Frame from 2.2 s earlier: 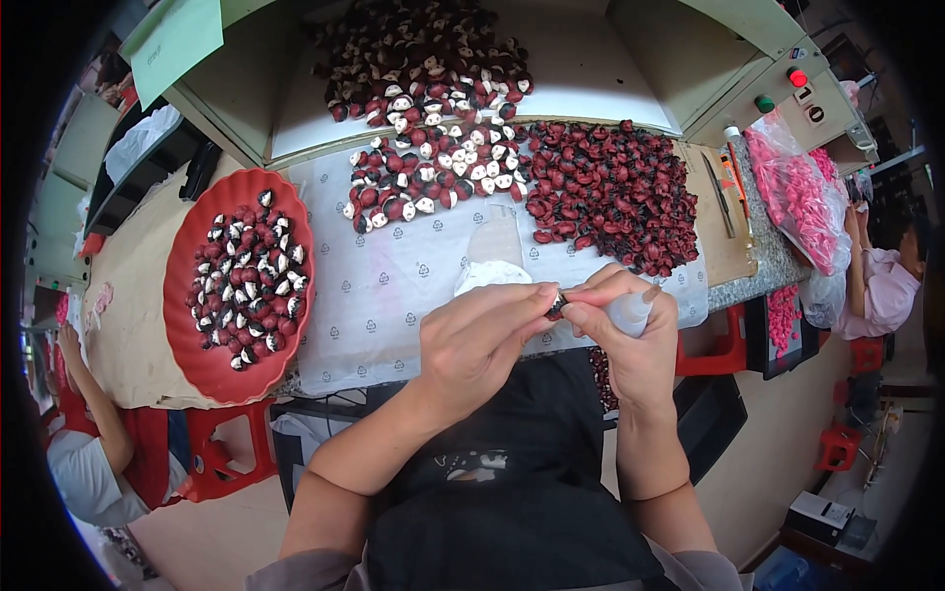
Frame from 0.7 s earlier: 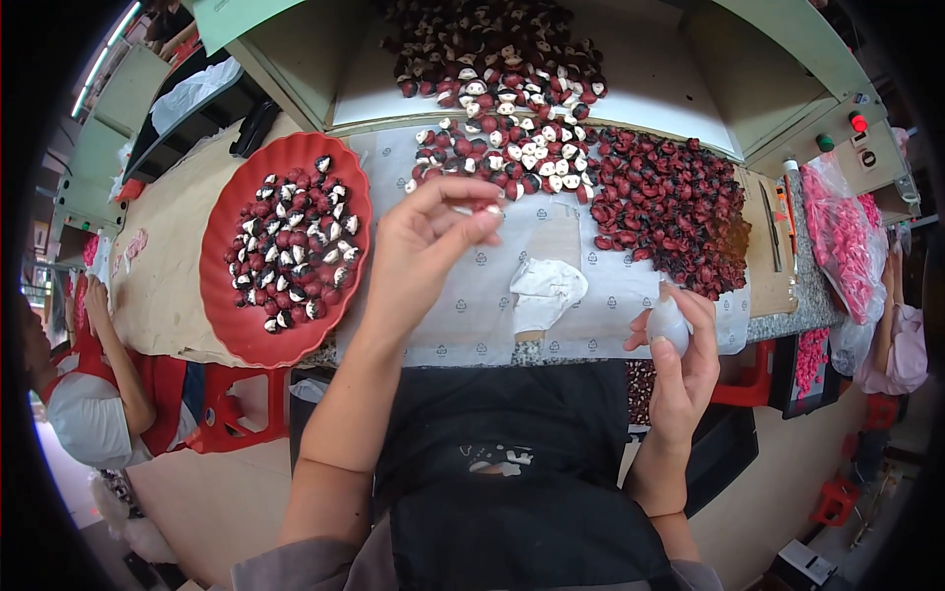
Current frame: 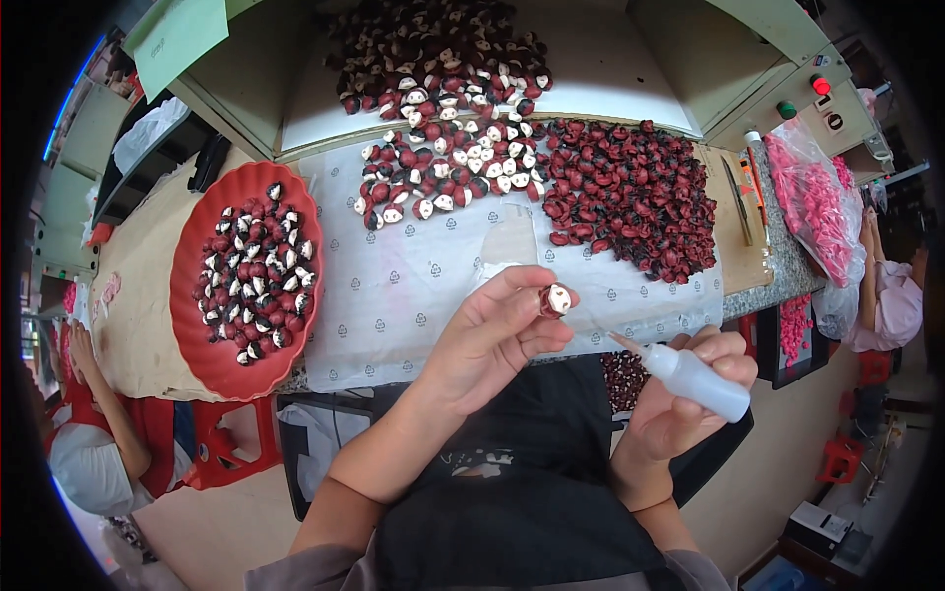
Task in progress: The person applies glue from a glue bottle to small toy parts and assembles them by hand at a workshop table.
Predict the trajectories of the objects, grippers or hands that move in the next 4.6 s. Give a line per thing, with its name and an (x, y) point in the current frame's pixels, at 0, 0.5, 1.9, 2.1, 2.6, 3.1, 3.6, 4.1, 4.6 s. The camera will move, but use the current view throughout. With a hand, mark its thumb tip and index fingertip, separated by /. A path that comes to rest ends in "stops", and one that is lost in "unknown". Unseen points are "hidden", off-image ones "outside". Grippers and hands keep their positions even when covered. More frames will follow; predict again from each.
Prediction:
translucent glue bottle: (694, 380) (628, 427) (625, 414) (631, 408) (614, 269) (554, 341) (549, 371) (613, 343) (602, 375)
red and white toy head: (555, 300) (561, 316) (555, 314) (548, 306) (442, 239) (533, 214) (507, 230) (549, 290) (553, 313)
red and black toy hair cap: hidden hidden hidden hidden hidden (502, 316) (499, 338) (552, 292) (554, 313)
left hand: (523, 303)/(552, 271) (528, 313)/(565, 284) (521, 311)/(560, 290) (517, 305)/(553, 283) (410, 249)/(438, 214) (508, 219)/(528, 196) (470, 242)/(498, 206) (516, 293)/(547, 268) (531, 326)/(547, 292)
right hand: (676, 408)/(718, 363) (580, 450)/(648, 425) (578, 425)/(646, 412) (590, 426)/(654, 405) (613, 272)/(624, 251) (515, 331)/(510, 310) (501, 354)/(510, 337) (549, 307)/(568, 288) (546, 330)/(568, 315)

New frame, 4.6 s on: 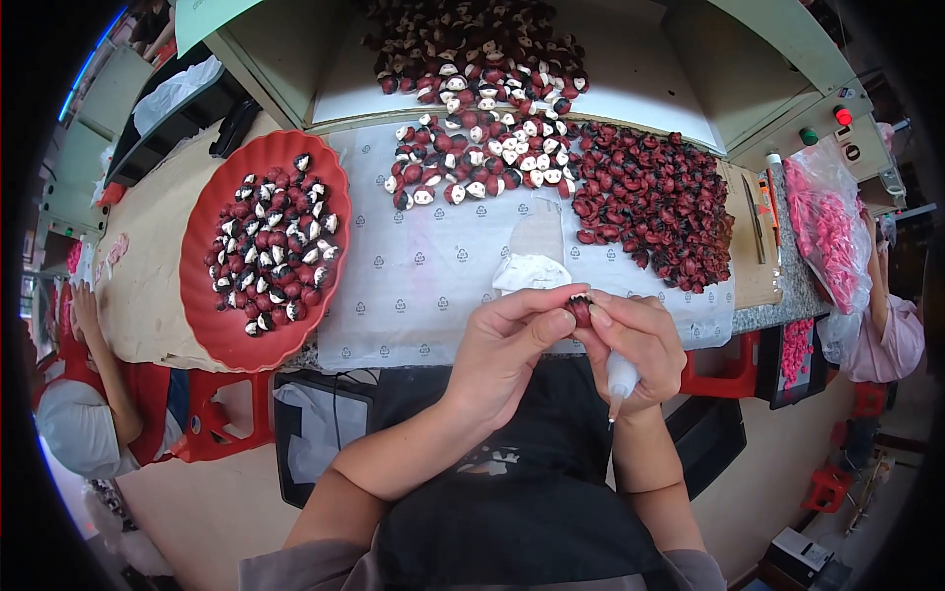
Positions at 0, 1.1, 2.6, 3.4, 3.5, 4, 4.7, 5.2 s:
translucent glue bottle: (622, 374) (614, 369) (629, 307) (689, 341) (714, 353) (699, 405) (638, 428) (640, 430)
red and white toy head: hidden hidden hidden (559, 270) (565, 283) (578, 304) (592, 328) (585, 321)
left hand: (557, 320)/(574, 289) (561, 332)/(567, 279) (504, 177)/(486, 140) (565, 296)/(572, 250) (573, 308)/(580, 260) (558, 314)/(583, 278) (564, 321)/(603, 305) (558, 316)/(596, 295)
right hand: (570, 326)/(595, 312) (570, 338)/(597, 313) (602, 310)/(616, 271) (670, 357)/(697, 313) (704, 372)/(727, 333) (694, 432)/(725, 386) (589, 451)/(660, 430) (588, 453)/(661, 430)

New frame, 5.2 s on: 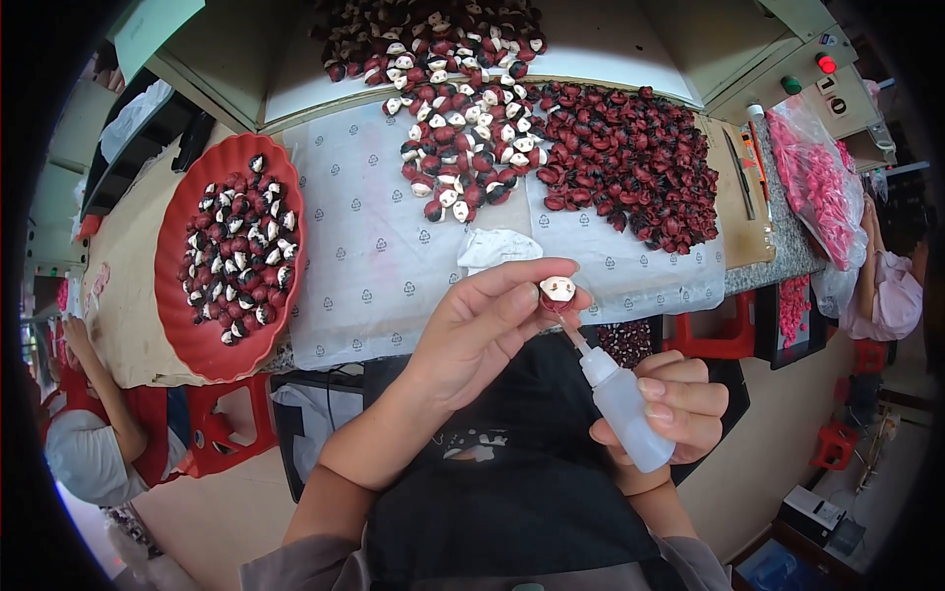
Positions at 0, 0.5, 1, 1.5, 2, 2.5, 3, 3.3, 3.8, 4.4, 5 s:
translucent glue bottle: (626, 409) (630, 395) (663, 253) (615, 294) (545, 329) (615, 324) (593, 367) (637, 327) (601, 339) (558, 332) (616, 277)
red and white toy head: (557, 293) (553, 287) (422, 211) (499, 197) (482, 188) (547, 261) (553, 287) (550, 296) (536, 283) (468, 277) hidden
red and black toy hair cap: hidden hidden hidden (559, 264) (482, 297) (549, 260) (553, 284) (552, 303) (539, 287) (478, 277) hidden
left hand: (525, 289)/(568, 263) (521, 284)/(561, 260) (391, 224)/(425, 182) (465, 205)/(496, 174) (451, 203)/(477, 167) (518, 258)/(549, 236) (537, 302)/(544, 265) (533, 310)/(534, 271) (527, 315)/(527, 268) (453, 286)/(454, 248) (437, 225)/(435, 194)
right hand: (571, 437)/(649, 409) (581, 418)/(654, 396) (638, 237)/(649, 232) (564, 267)/(566, 251) (495, 311)/(504, 297) (548, 285)/(564, 260) (549, 295)/(567, 283) (559, 311)/(570, 287) (539, 300)/(555, 280) (521, 308)/(527, 267) (600, 295)/(605, 242)

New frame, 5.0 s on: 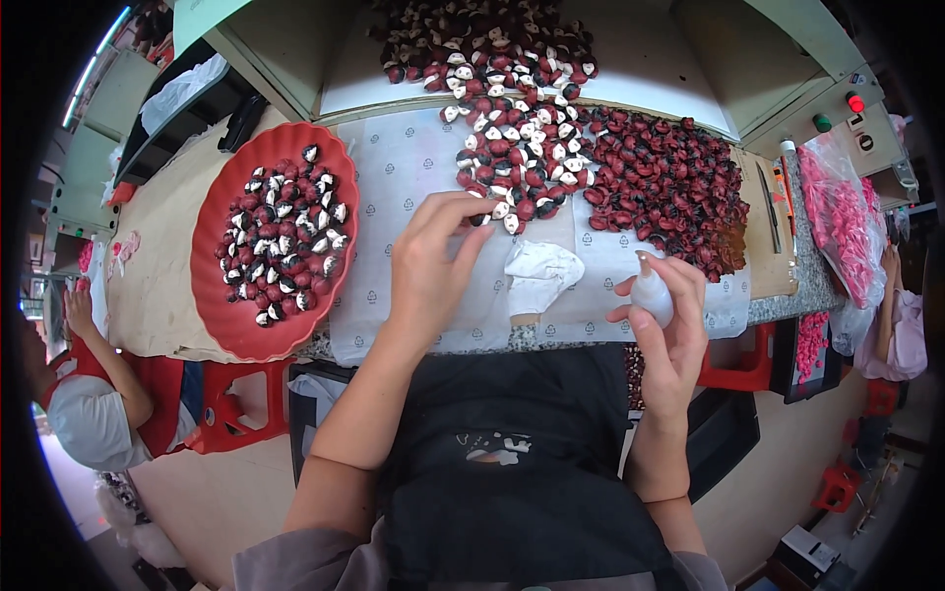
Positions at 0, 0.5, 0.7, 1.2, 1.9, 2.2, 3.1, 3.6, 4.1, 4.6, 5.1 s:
translucent glue bottle: (651, 297) (723, 355) (709, 396) (649, 409) (650, 411) (654, 406) (636, 233) (559, 337) (648, 361) (643, 342) (658, 353)
red and white toy head: (480, 217) (567, 266) (582, 276) (594, 301) (589, 296) (586, 294) (500, 219) (532, 200) (579, 233) (605, 273) (604, 285)
red and black toy hair cap: hidden hidden hidden hidden hidden hidden hidden hidden (584, 310) (608, 276) (604, 284)
left hand: (486, 233)/(487, 204) (545, 251)/(573, 236) (554, 269)/(588, 248) (563, 285)/(608, 276) (561, 281)/(601, 276) (559, 281)/(596, 273) (465, 223)/(502, 200) (505, 201)/(539, 185) (542, 231)/(580, 214) (580, 273)/(608, 253) (590, 307)/(596, 264)
right hand: (635, 313)/(644, 264) (714, 375)/(742, 339) (689, 435)/(736, 381) (602, 433)/(679, 411) (604, 430)/(680, 412) (603, 419)/(678, 407) (625, 232)/(634, 208) (519, 317)/(529, 295) (581, 322)/(598, 308) (606, 290)/(626, 268) (608, 311)/(629, 293)

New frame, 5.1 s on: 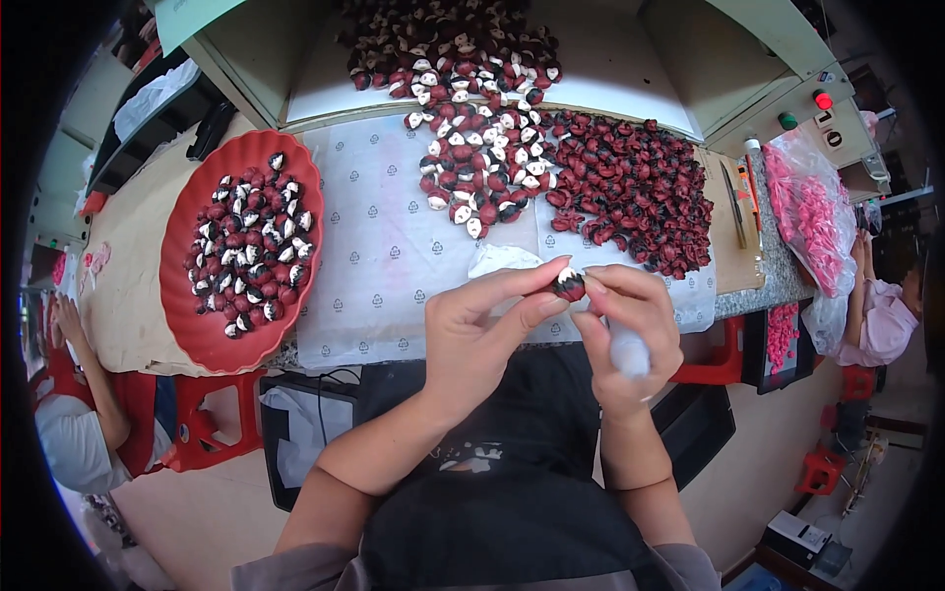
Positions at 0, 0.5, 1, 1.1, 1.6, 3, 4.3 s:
translucent glue bottle: (628, 350) (638, 320) (607, 351) (605, 359) (611, 299) (689, 377) (617, 416)
red and white toy head: (475, 228) (475, 228) (475, 228) (475, 228) (475, 228) (549, 290) (553, 304)
left hand: (556, 307)/(561, 264) (548, 308)/(565, 274) (558, 312)/(563, 274) (555, 315)/(562, 279) (311, 227)/(304, 196) (515, 291)/(557, 261) (525, 297)/(565, 277)
right hand: (575, 310)/(595, 291) (574, 307)/(581, 293) (567, 314)/(587, 286) (563, 317)/(581, 290) (589, 311)/(614, 271) (678, 403)/(713, 351) (567, 440)/(641, 415)

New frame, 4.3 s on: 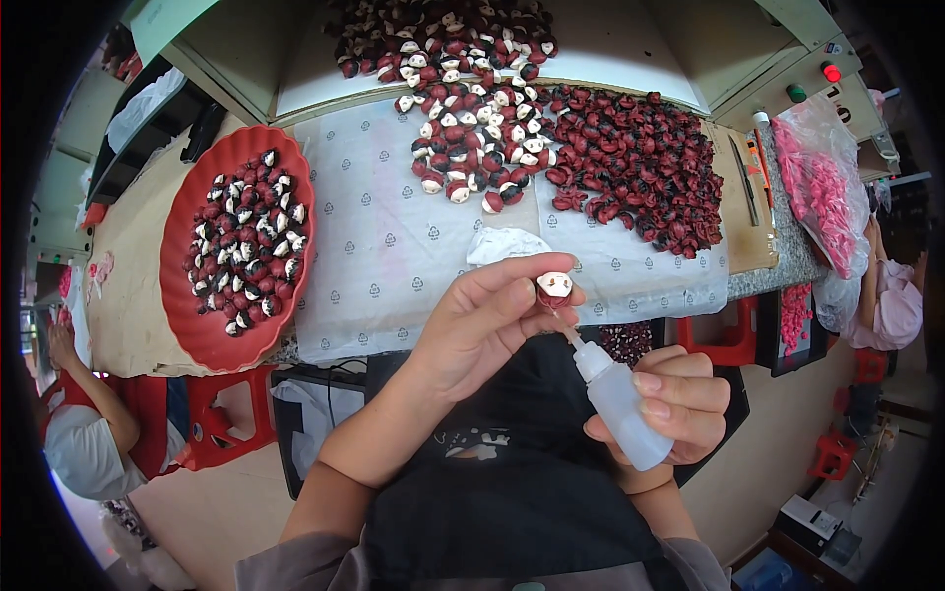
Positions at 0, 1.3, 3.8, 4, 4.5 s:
translucent glue bottle: (622, 406) (628, 400) (622, 308) (625, 329) (672, 310)
red and white toy head: (554, 288) (553, 285) (577, 247) (582, 260) (594, 282)
red and black toy hair cap: hidden hidden (580, 246) (584, 258) (594, 290)
left hand: (522, 282)/(566, 259) (520, 280)/(564, 256) (552, 247)/(582, 228) (563, 270)/(575, 238) (579, 300)/(592, 256)
right hand: (570, 432)/(647, 406) (574, 425)/(650, 399) (576, 266)/(596, 238) (575, 278)/(599, 255) (606, 293)/(616, 276)

